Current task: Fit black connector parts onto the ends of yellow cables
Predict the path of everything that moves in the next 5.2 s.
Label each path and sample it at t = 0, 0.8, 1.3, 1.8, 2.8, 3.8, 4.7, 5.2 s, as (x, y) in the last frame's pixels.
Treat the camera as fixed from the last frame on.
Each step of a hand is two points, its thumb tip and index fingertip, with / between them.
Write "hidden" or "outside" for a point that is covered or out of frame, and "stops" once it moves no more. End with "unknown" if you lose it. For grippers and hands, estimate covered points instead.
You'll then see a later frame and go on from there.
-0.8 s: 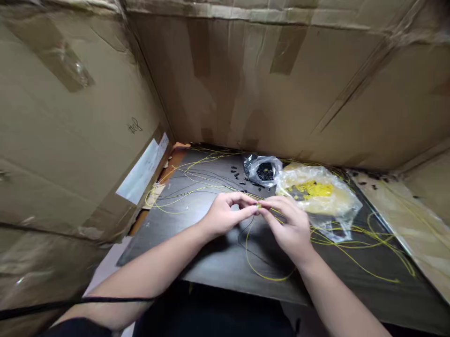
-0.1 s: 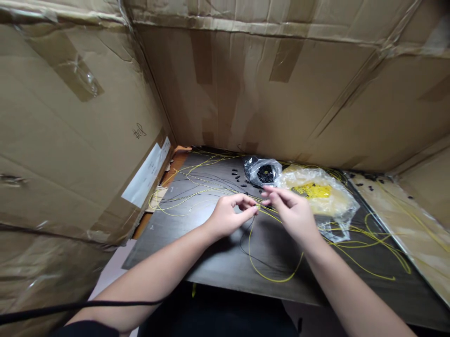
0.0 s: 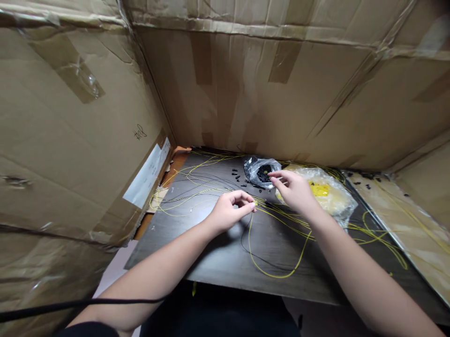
right hand: (272, 181)/(268, 177) (262, 177)/(259, 177) (260, 178)/(261, 179) (265, 177)/(266, 180) (260, 177)/(261, 178) (267, 174)/(269, 174) (268, 181)/(268, 181) (277, 165)/(274, 164)

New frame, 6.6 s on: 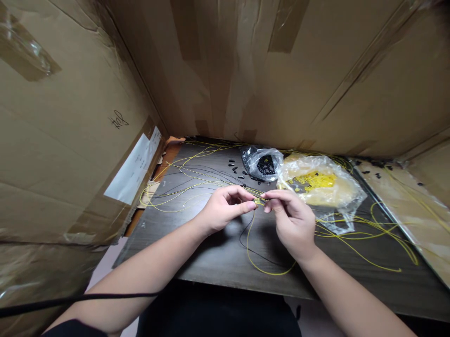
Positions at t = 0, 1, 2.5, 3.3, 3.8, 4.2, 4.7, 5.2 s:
yellow cable: (274, 273) (273, 277) (277, 278) (275, 257) (269, 246) (269, 256) (269, 269) (270, 271)
small black connector part: hidden hidden hidden hidden (234, 183) (247, 185) (256, 190) (256, 197)
left hand: (259, 206)/(254, 201) (259, 208)/(252, 205) (259, 204)/(254, 202) (237, 182)/(233, 182) (230, 175)/(227, 175) (238, 183)/(237, 183) (252, 197)/(249, 196) (254, 200)/(251, 198)
right hand: (273, 200)/(267, 197) (264, 204)/(262, 204) (264, 199)/(264, 212) (252, 199)/(249, 192) (235, 185)/(234, 187) (251, 188)/(249, 190) (264, 195)/(259, 190) (260, 201)/(257, 199)

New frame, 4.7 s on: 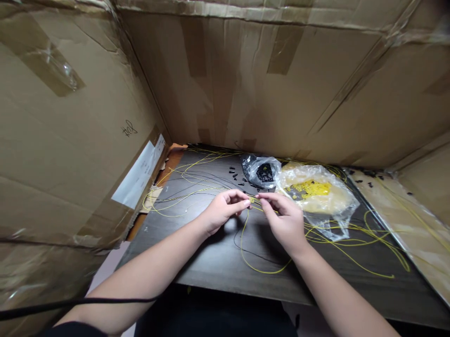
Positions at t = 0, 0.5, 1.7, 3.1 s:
yellow cable: (269, 272) (270, 274) (273, 275) (286, 287)
right hand: (264, 202)/(259, 197) (260, 207)/(257, 205) (257, 206)/(259, 211) (254, 208)/(252, 215)

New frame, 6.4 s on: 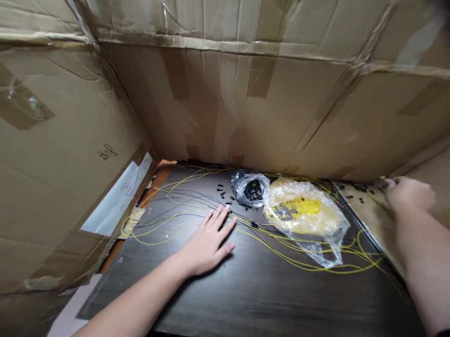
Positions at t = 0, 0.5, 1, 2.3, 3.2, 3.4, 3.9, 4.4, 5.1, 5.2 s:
yellow cable: hidden hidden hidden (240, 235) (241, 236) (241, 236) (239, 239) (244, 250) (250, 260) (255, 265)
left hand: (234, 247)/(238, 219) (240, 261)/(246, 225) (235, 251)/(244, 238) (153, 289)/(161, 256) (183, 255)/(188, 235) (189, 249)/(195, 241) (178, 238)/(179, 243) (163, 238)/(163, 240) (171, 242)/(178, 240) (167, 241)/(173, 239)

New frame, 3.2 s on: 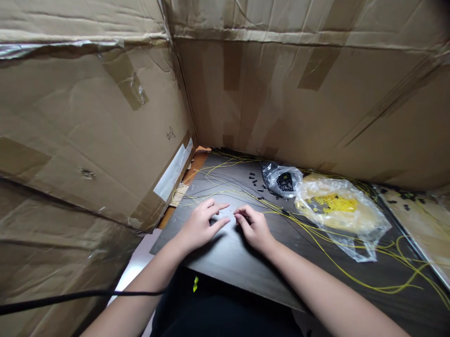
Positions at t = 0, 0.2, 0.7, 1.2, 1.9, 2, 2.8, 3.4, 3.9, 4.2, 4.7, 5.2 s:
yellow cable: (278, 213) (278, 213) (276, 215) (282, 224) (287, 233) (291, 237) (231, 215) (235, 217) (236, 216) (230, 192) (245, 184) (268, 199)
left hand: (227, 220)/(229, 206) (232, 216)/(235, 212) (225, 206)/(222, 211) (214, 203)/(210, 206) (219, 208)/(221, 209) (215, 207)/(217, 208) (203, 203)/(206, 200) (199, 198)/(202, 194) (204, 183)/(208, 182) (191, 178)/(195, 179) (188, 179)/(191, 184) (184, 179)/(188, 184)
right hand: (238, 216)/(235, 217) (237, 216)/(236, 217) (233, 219)/(230, 219) (236, 217)/(233, 218) (231, 221)/(229, 221) (237, 218)/(237, 220) (200, 190)/(202, 189) (212, 185)/(211, 186) (210, 194)/(211, 192) (239, 185)/(233, 177) (282, 183)/(269, 173) (335, 210)/(325, 197)

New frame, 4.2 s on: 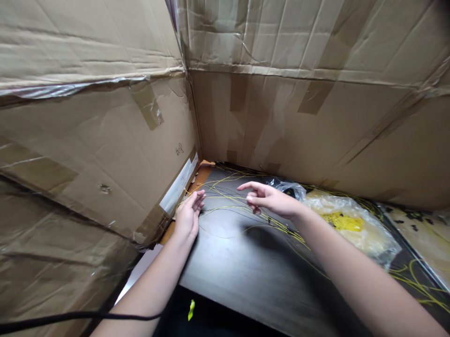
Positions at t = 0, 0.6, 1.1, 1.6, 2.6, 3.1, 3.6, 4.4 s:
yellow cable: (236, 207) (251, 200) (274, 216) (284, 213) (293, 231) (316, 251) (309, 247) (346, 295)
left hand: (198, 192)/(201, 193) (194, 193)/(197, 198) (191, 193)/(194, 197) (192, 192)/(195, 198) (187, 196)/(192, 198) (185, 195)/(190, 198) (213, 189)/(214, 197) (241, 211)/(244, 208)
right hand: (246, 201)/(239, 192) (288, 200)/(275, 189) (343, 229)/(331, 215) (369, 218)/(365, 226) (391, 229)/(390, 232) outside/(447, 261) outside/(398, 261) unknown

